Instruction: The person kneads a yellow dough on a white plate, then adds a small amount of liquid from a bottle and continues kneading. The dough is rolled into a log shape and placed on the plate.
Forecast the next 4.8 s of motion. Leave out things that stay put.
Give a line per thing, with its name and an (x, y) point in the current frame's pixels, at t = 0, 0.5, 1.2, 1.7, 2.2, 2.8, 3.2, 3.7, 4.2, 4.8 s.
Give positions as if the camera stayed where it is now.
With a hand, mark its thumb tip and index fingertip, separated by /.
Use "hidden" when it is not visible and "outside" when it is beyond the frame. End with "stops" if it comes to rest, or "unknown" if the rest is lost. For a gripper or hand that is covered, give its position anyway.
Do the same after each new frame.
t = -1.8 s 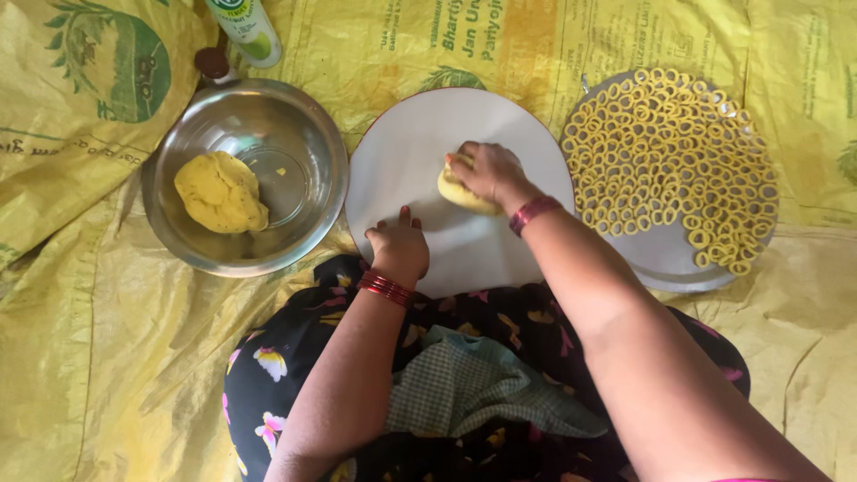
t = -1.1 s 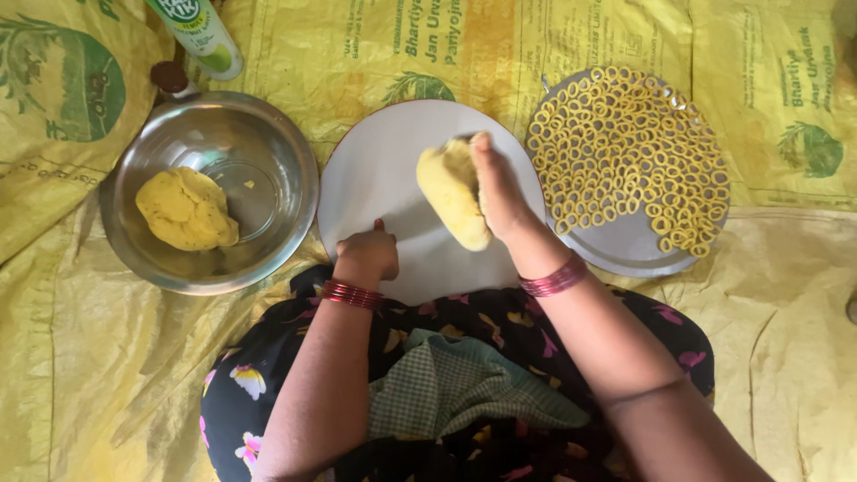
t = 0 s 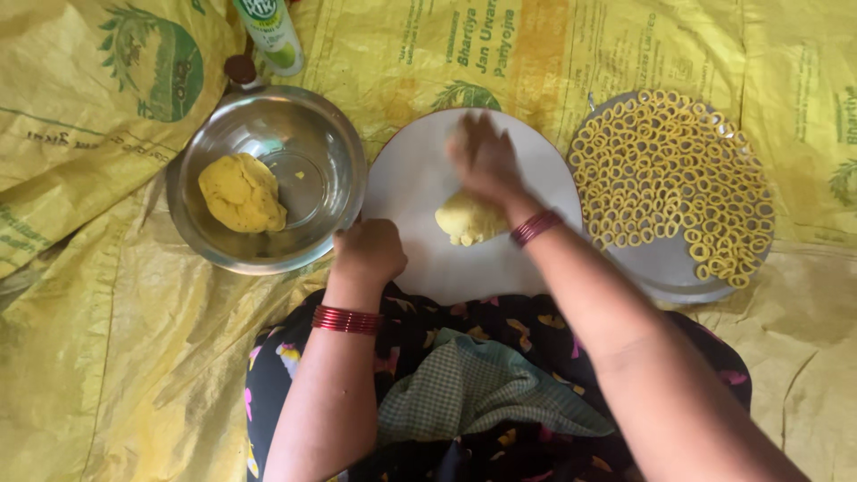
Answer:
log-shaped piece of yellow dough: (473, 216) (505, 255) (468, 205) (464, 206) (487, 231) (469, 233) (482, 242) (469, 236) stops
left hand: (391, 251)/(385, 246) (407, 256)/(387, 246) (415, 245)/(390, 238) (412, 246)/(388, 239) (412, 244)/(384, 237) (414, 242)/(390, 235) (454, 290)/(454, 231) (457, 303)/(466, 248) (461, 314)/(468, 253) (467, 316)/(469, 254)
right hand: (442, 140)/(459, 109) (516, 281)/(506, 231) (422, 183)/(445, 131) (423, 170)/(441, 130) (445, 248)/(465, 225) (467, 216)/(472, 212) (527, 184)/(538, 179) (446, 213)/(494, 170) (451, 170)/(490, 129) (461, 178)/(468, 165)

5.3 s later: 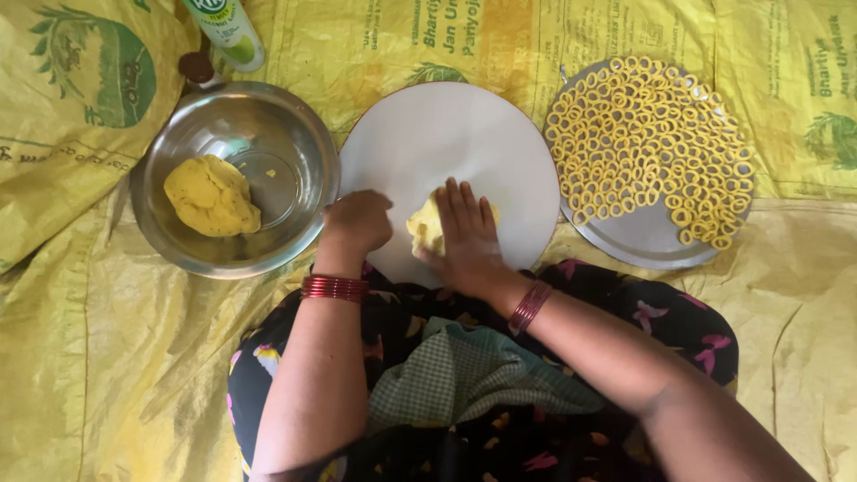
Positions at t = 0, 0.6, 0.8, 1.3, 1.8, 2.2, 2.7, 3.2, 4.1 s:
log-shaped piece of yellow dough: (442, 224) (431, 200) (426, 183) (444, 198) (465, 185) (467, 188) (463, 233) (440, 173) (445, 225)
left hand: (376, 220)/(389, 209) (377, 239)/(377, 221) (378, 242)/(380, 220) (379, 243)/(384, 221) (376, 247)/(379, 221) (378, 245)/(380, 222) (379, 247)/(385, 226) (380, 251)/(380, 224) (370, 246)/(368, 226)
right hand: (419, 255)/(443, 191) (407, 212)/(419, 181) (407, 162)/(424, 160) (440, 153)/(438, 162) (425, 232)/(429, 180) (477, 90)/(472, 69) (437, 259)/(436, 212) (403, 135)/(423, 91) (450, 226)/(461, 178)

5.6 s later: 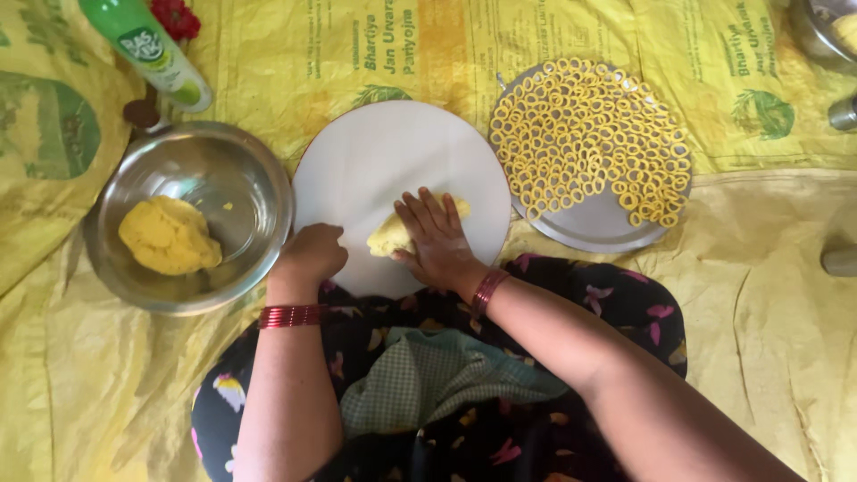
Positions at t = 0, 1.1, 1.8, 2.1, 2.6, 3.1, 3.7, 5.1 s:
left hand: (337, 246)/(341, 230) (405, 296)/(402, 280) (406, 297)/(401, 288) (455, 307)/(438, 290) (436, 307)/(422, 304) (410, 272)/(403, 263) (443, 367)/(444, 361) (446, 288)/(409, 229)
right hand: (394, 253)/(400, 203) (522, 209)/(492, 209) outside/(818, 341) outside (576, 154)/(558, 155) (543, 166)/(525, 168) (534, 166)/(519, 170) (405, 177)/(439, 152)

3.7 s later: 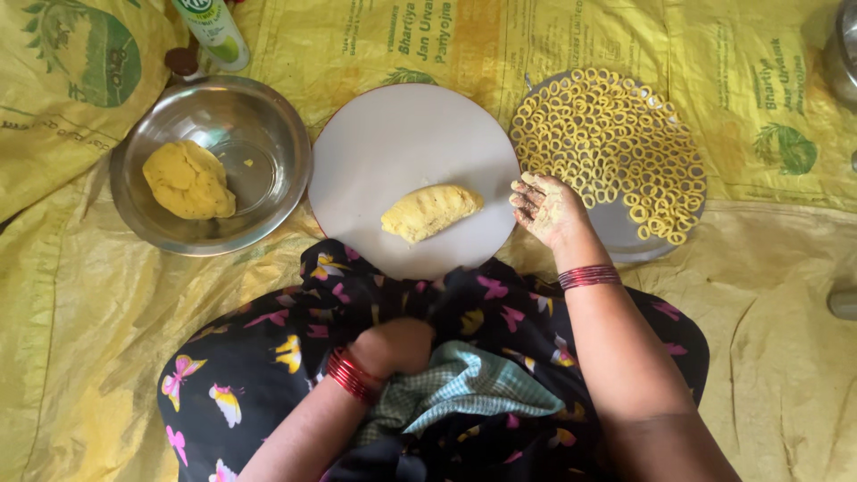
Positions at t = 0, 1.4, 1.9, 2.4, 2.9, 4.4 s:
log-shaped piece of yellow dough: (431, 213) (419, 197) (406, 192) (405, 180) (388, 207) (418, 162)
small white bottle: (191, 75) (191, 75) (191, 75) (191, 75) (191, 75) (301, 117)
brown bottle cap: (181, 62) (181, 62) (181, 62) (181, 62) (181, 62) (262, 98)
left hand: (424, 355)/(426, 351) (438, 278)/(411, 215) (439, 275)/(412, 216) (381, 207)/(388, 190) (345, 192)/(340, 175) (288, 107)/(252, 55)
right hand: (542, 175)/(526, 176) (415, 166)/(453, 148) (389, 167)/(416, 132) (456, 60)/(453, 52) (373, 196)/(406, 143) (425, 142)/(425, 131)

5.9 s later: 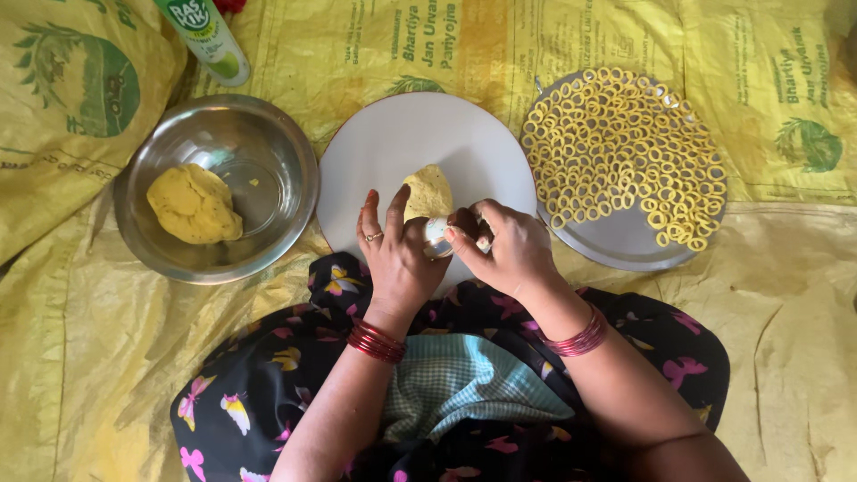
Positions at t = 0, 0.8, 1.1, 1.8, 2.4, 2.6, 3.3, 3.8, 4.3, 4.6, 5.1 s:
small white bottle: (435, 234) (435, 239) (435, 240) (429, 234) (415, 232) (418, 231) (421, 233) (421, 234) (403, 224) (373, 205) (363, 202)
brown bottle cap: (463, 225) (462, 229) (461, 234) (482, 207) (491, 222) (493, 223) (499, 229) stops
left hand: (448, 238)/(425, 223) (445, 247)/(427, 224) (443, 247)/(424, 221) (436, 246)/(421, 218) (414, 233)/(405, 203) (392, 232)/(399, 200) (392, 228)/(402, 201) (389, 228)/(400, 202) (402, 225)/(391, 198) (398, 215)/(366, 183) (392, 212)/(357, 186)
right hand: (449, 233)/(470, 225) (455, 250)/(460, 210) (465, 259)/(446, 219) (487, 224)/(475, 192) (483, 218)/(485, 195) (491, 197)/(462, 203) (452, 224)/(427, 229) (447, 227)/(422, 230) (453, 217)/(432, 227) (460, 198)/(447, 210) (448, 150)/(443, 162)

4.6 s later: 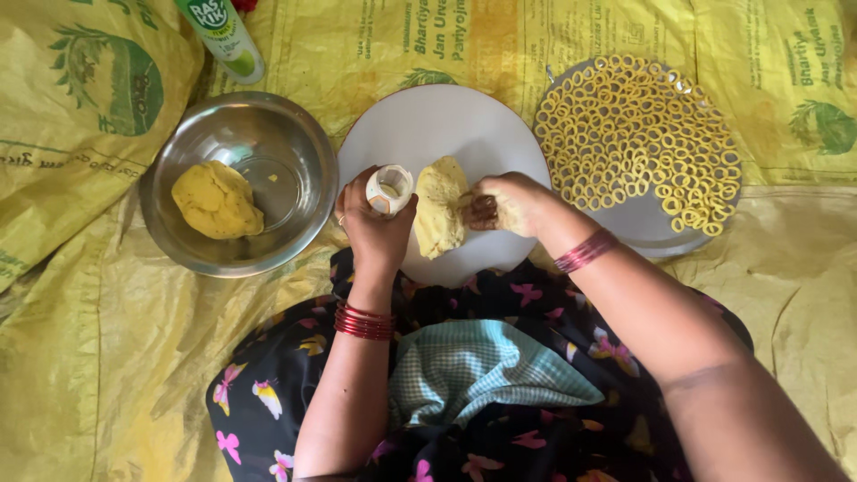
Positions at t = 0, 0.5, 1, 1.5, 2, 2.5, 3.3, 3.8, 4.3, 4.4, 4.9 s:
log-shaped piece of yellow dough: (441, 206) (441, 206) (441, 206) (441, 206) (441, 206) (441, 206) (436, 225) (432, 221) (435, 209) (436, 211) (439, 220)
small white bottle: (388, 191) (379, 189) (377, 194) (378, 194) (377, 193) (377, 193) (372, 190) (368, 193) (388, 194) (388, 193) (367, 194)
left hand: (413, 202)/(382, 170) (407, 199)/(373, 173) (407, 203)/(372, 179) (406, 203)/(372, 179) (406, 202)/(371, 179) (406, 203)/(372, 180) (402, 201)/(366, 178) (398, 199)/(361, 177) (415, 196)/(382, 168) (415, 198)/(382, 170) (396, 201)/(358, 175)
right hand: (474, 186)/(461, 199) (462, 139)/(456, 151) (438, 174)/(439, 184) (452, 165)/(457, 173) (445, 165)/(454, 177) (448, 162)/(462, 176) (424, 188)/(445, 184) (419, 174)/(441, 135) (420, 178)/(433, 143) (418, 179)/(430, 142) (426, 180)/(426, 150)

